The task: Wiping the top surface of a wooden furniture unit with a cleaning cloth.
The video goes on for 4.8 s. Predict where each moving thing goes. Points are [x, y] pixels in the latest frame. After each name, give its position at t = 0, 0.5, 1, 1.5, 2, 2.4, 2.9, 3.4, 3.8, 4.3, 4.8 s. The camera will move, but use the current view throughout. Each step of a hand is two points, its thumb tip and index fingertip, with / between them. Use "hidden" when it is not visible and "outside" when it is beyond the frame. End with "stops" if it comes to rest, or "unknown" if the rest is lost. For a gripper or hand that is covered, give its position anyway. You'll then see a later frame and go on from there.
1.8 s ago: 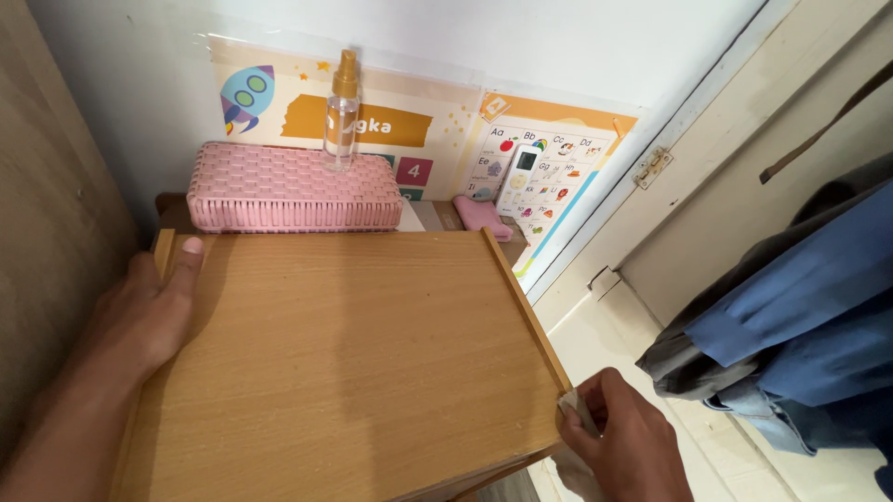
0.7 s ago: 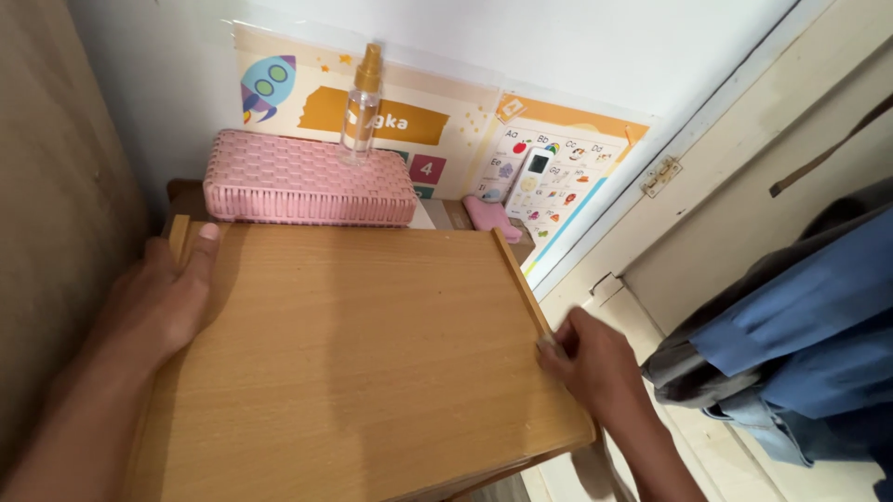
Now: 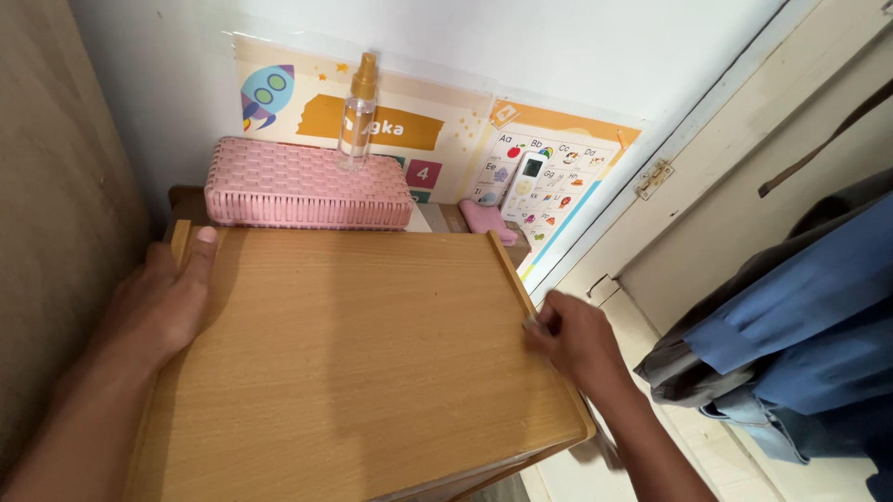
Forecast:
beige cleaning cloth: [597, 425] [573, 381] [556, 346] [542, 316] [548, 323] [544, 320] [552, 334] [559, 349] [555, 341] [551, 331] [546, 321]
right hand: [526, 326]/[553, 327] [512, 292]/[529, 289] [489, 241]/[504, 240] [490, 246]/[508, 245] [492, 250]/[508, 248] [490, 245]/[507, 245] [485, 233]/[497, 232] [502, 267]/[518, 268] [490, 237]/[499, 237] [485, 234]/[496, 237] [492, 245]/[508, 248]

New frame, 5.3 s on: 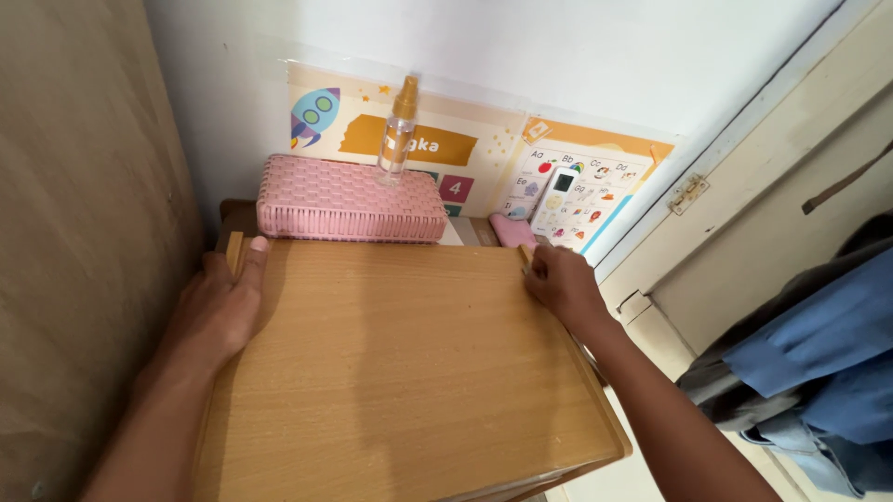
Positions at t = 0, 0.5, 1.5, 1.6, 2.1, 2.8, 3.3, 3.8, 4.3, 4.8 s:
beige cleaning cloth: [589, 360] [585, 358] [578, 355] [596, 389] [615, 434] [644, 443] [588, 348] [574, 327] [561, 305] [576, 333]
left hand: [260, 240]/[216, 254] [255, 235]/[219, 258] [250, 238]/[224, 267] [250, 238]/[221, 264] [254, 238]/[221, 260] [253, 238]/[217, 259] [254, 238]/[220, 259] [259, 238]/[223, 257] [269, 235]/[232, 255] [267, 231]/[235, 253]
right hand: [529, 273]/[542, 275] [519, 253]/[530, 254] [572, 358]/[592, 357] [587, 388]/[608, 388] [602, 435]/[627, 429] [562, 339]/[584, 340] [526, 272]/[542, 272] [517, 251]/[532, 252] [552, 306]/[570, 310] [559, 375]/[556, 350]

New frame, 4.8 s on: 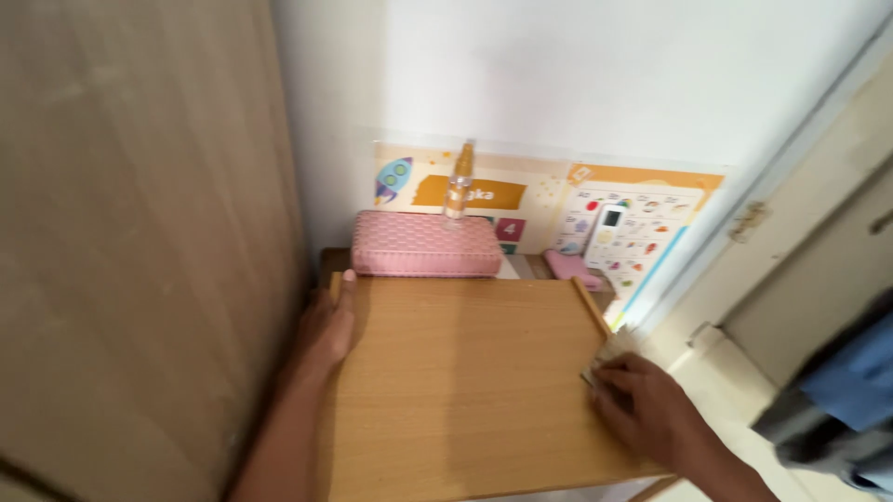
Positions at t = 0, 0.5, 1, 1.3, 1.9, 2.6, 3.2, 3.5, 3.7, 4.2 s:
beige cleaning cloth: [610, 354] [478, 375] [413, 386] [382, 416] [364, 412] [350, 413] [368, 407] [356, 417] [345, 419] [352, 408]
left hand: [348, 273]/[324, 291] [268, 309]/[307, 317] [245, 382]/[302, 357] [242, 377]/[305, 351] stops
right hand: [594, 393]/[592, 371] [422, 473]/[390, 444] [377, 463]/[346, 435] outside/[322, 483] [350, 482]/[308, 465] [347, 485]/[305, 484] [356, 436]/[320, 423] outside outside [339, 500]/[310, 492]

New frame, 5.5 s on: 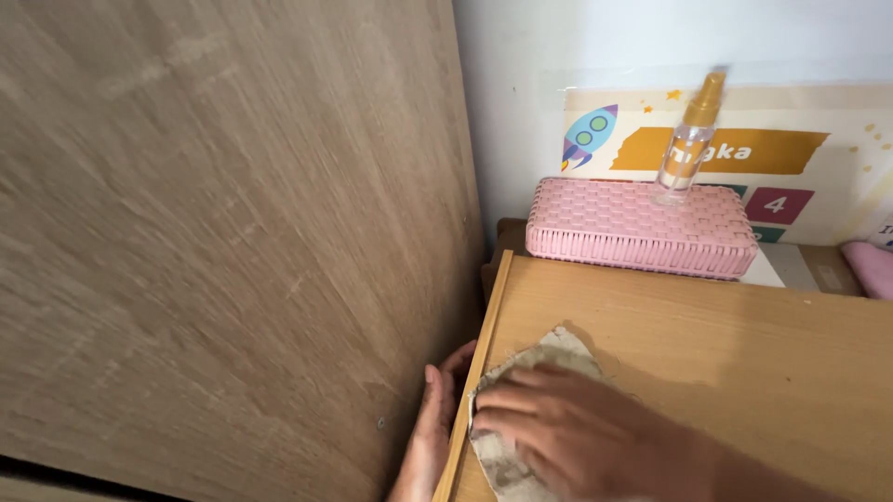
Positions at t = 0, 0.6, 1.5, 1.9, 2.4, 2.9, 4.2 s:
beige cleaning cloth: [541, 404] [573, 395] [556, 347] [559, 345] [554, 345] [552, 345] [558, 402]
right hand: [515, 444]/[480, 420] [533, 373]/[502, 339] [508, 302]/[518, 258] [506, 304]/[521, 265] [505, 301]/[525, 265] [506, 299]/[522, 262] [503, 363]/[511, 316]

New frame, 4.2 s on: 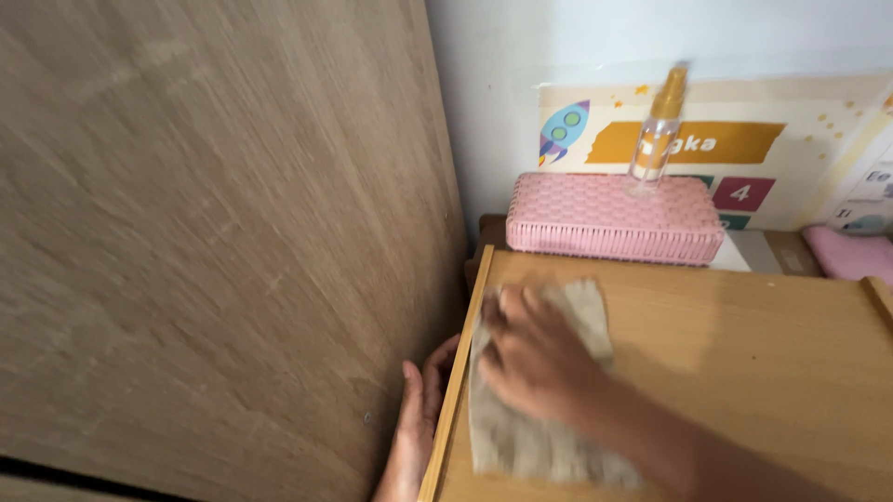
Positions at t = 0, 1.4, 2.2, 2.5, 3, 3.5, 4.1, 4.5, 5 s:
beige cleaning cloth: [541, 390] [543, 439] [532, 447] [547, 431] [548, 421] [557, 423] [549, 413] [565, 405] [571, 395]
right hand: [487, 355]/[493, 309] [466, 499]/[473, 465] outside outside/[454, 469] [484, 463]/[458, 446] [487, 449]/[465, 426] [492, 454]/[463, 436] [493, 420]/[469, 399] [496, 388]/[477, 371]

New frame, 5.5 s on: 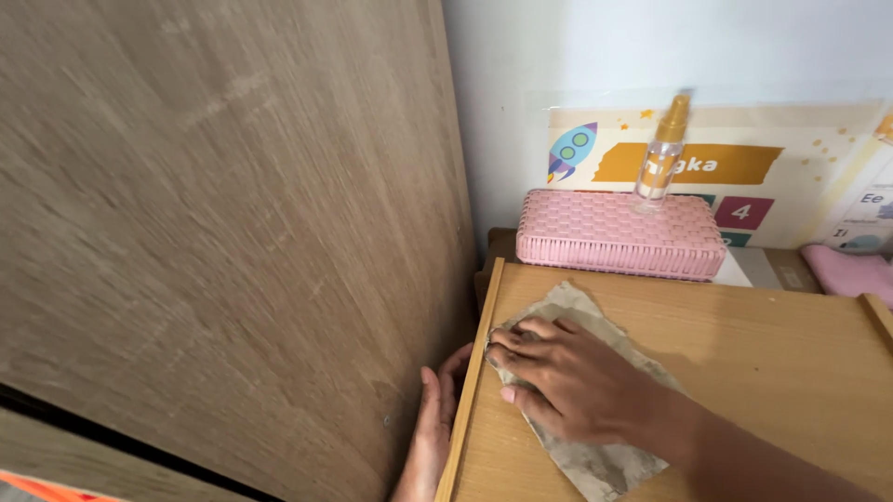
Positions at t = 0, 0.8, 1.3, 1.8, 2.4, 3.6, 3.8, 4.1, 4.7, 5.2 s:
beige cleaning cloth: [586, 393] [547, 350] [522, 429] [527, 412] [525, 365] [522, 362] [526, 398] [525, 342] [536, 416] [527, 438]
left hand: [424, 370]/[475, 346] [423, 373]/[474, 348] [412, 374]/[470, 349] [419, 379]/[470, 357] [419, 379]/[472, 352] [425, 376]/[471, 353] [426, 377]/[474, 354] [427, 378]/[478, 352] [427, 424]/[482, 397] [413, 379]/[473, 355]
right hand: [512, 386]/[501, 354] [505, 312]/[507, 279] [459, 441]/[458, 384] [472, 404]/[463, 362] [478, 325]/[476, 297] [484, 332]/[483, 293] [485, 360]/[476, 320] [490, 319]/[478, 282] [497, 413]/[466, 364] [493, 494]/[447, 436]

